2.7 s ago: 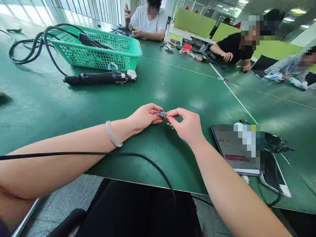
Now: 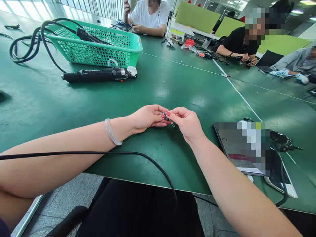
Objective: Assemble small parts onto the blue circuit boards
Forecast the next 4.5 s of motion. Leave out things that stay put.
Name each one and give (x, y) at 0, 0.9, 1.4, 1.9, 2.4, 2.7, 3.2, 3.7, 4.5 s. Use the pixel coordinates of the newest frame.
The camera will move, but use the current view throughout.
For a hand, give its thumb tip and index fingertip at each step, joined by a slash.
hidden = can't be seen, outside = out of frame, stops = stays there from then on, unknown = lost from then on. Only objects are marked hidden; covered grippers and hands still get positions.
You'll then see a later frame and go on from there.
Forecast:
rectangular metal bracket: (173, 125) (172, 125) (174, 124) (170, 116) (167, 117) (166, 117) (167, 117) (167, 112) hidden
left hand: (165, 117)/(169, 114) (161, 114)/(165, 110) (161, 113)/(164, 109) (165, 119)/(166, 113) (165, 120)/(166, 114) (165, 120)/(166, 114) (166, 119)/(166, 113) (164, 120)/(166, 108) (163, 114)/(167, 112)
right hand: (166, 113)/(167, 115) (171, 125)/(173, 125) (176, 123)/(173, 126) (174, 115)/(172, 118) (171, 115)/(168, 118) (171, 116)/(168, 119) (170, 119)/(168, 116) (171, 114)/(169, 112) (162, 115)/(161, 111)

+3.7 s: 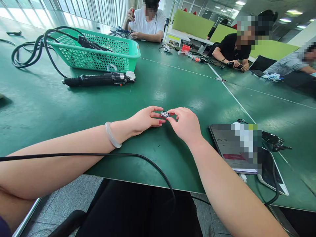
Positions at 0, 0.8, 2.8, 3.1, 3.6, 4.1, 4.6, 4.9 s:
small blue circuit board: (164, 115) (158, 117) (88, 101) stops
left hand: (162, 123)/(164, 111) (160, 117)/(164, 115) (89, 100)/(87, 98) (89, 101)/(86, 99) (88, 99)/(90, 96) (86, 99)/(88, 95) (86, 100)/(87, 100) (86, 100)/(86, 99)
right hand: (168, 117)/(166, 115) (160, 117)/(159, 114) (168, 114)/(166, 110) stops

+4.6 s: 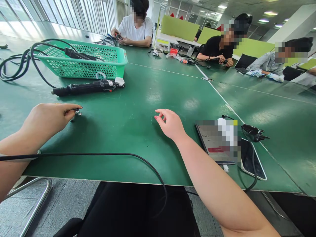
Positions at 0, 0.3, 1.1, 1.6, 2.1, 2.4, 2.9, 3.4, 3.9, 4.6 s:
small blue circuit board: (78, 111) (77, 112) (72, 108) (72, 108) (77, 108) (115, 110) (146, 110) (146, 114) (149, 117) (149, 117)
small black and silver component: hidden hidden hidden hidden hidden hidden (149, 127) (147, 126) (152, 118) hidden
left hand: (75, 109)/(77, 108) (75, 109)/(76, 108) (73, 109)/(71, 105) (71, 108)/(72, 106) (77, 110)/(81, 109) (115, 109)/(116, 109) (145, 108)/(148, 107) (144, 111)/(150, 110) (149, 115)/(153, 114) (147, 114)/(154, 112)
right hand: (156, 116)/(154, 112) (156, 116)/(154, 113) (156, 116)/(155, 112) (156, 117)/(154, 113) (156, 117)/(154, 113) (156, 117)/(154, 113) (159, 120)/(155, 118) (150, 125)/(148, 128) (153, 119)/(151, 119) (155, 119)/(152, 119)

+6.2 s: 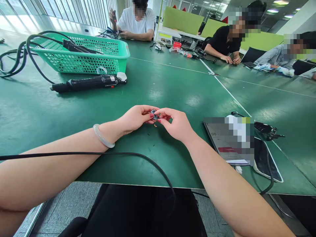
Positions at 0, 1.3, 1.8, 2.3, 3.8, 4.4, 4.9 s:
small black and silver component: hidden (153, 123) (153, 123) (153, 123) (158, 115) stops
left hand: (156, 115)/(163, 112) (147, 113)/(157, 108) (149, 113)/(155, 110) (148, 113)/(155, 112) (156, 123)/(155, 114) (157, 123)/(154, 113) (158, 122)/(154, 112)
right hand: (160, 120)/(154, 116) (163, 118)/(157, 119) (164, 120)/(158, 121) (161, 119)/(159, 123) (160, 116)/(158, 115) (158, 114)/(158, 114) (156, 112)/(158, 114)

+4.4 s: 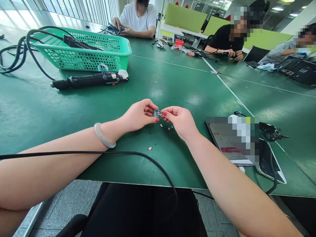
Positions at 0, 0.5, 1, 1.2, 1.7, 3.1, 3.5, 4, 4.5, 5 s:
left hand: (159, 121)/(156, 111) (160, 121)/(156, 110) (160, 119)/(157, 110) (160, 120)/(159, 109) (161, 115)/(157, 108) (159, 111)/(159, 107) (160, 118)/(162, 107) (161, 117)/(160, 110) (159, 112)/(158, 105) (155, 113)/(156, 109)
right hand: (160, 113)/(160, 113) (158, 111)/(160, 112) (161, 109)/(164, 117) (162, 110)/(166, 119) (161, 109)/(163, 117) (163, 113)/(160, 115) (163, 111)/(162, 115) (163, 111)/(161, 115) (161, 116)/(162, 118) (164, 117)/(161, 120)

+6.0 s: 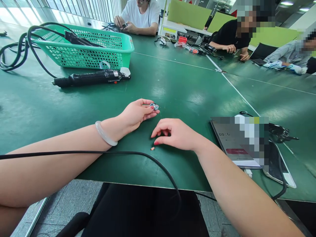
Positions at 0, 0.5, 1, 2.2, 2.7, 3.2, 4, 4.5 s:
small blue circuit board: (155, 107) (157, 109) (161, 114) (161, 111) (157, 107) (160, 112) stops
small copper-colored piece: (153, 148) (151, 145) (169, 115) hidden hidden hidden hidden hidden
tiny black screw: (153, 133) (153, 133) (153, 133) (153, 133) (153, 133) (165, 112) stops
left hand: (153, 108)/(153, 104) (157, 110)/(157, 106) (161, 115)/(161, 111) (160, 111)/(157, 110) (159, 107)/(153, 107) (164, 115)/(155, 111) (163, 111)/(155, 111) (164, 112)/(156, 110)
right hand: (154, 143)/(153, 139) (155, 139)/(155, 145) (170, 115)/(172, 118) (171, 111)/(164, 107) (154, 133)/(153, 131) (167, 111)/(165, 113) stops

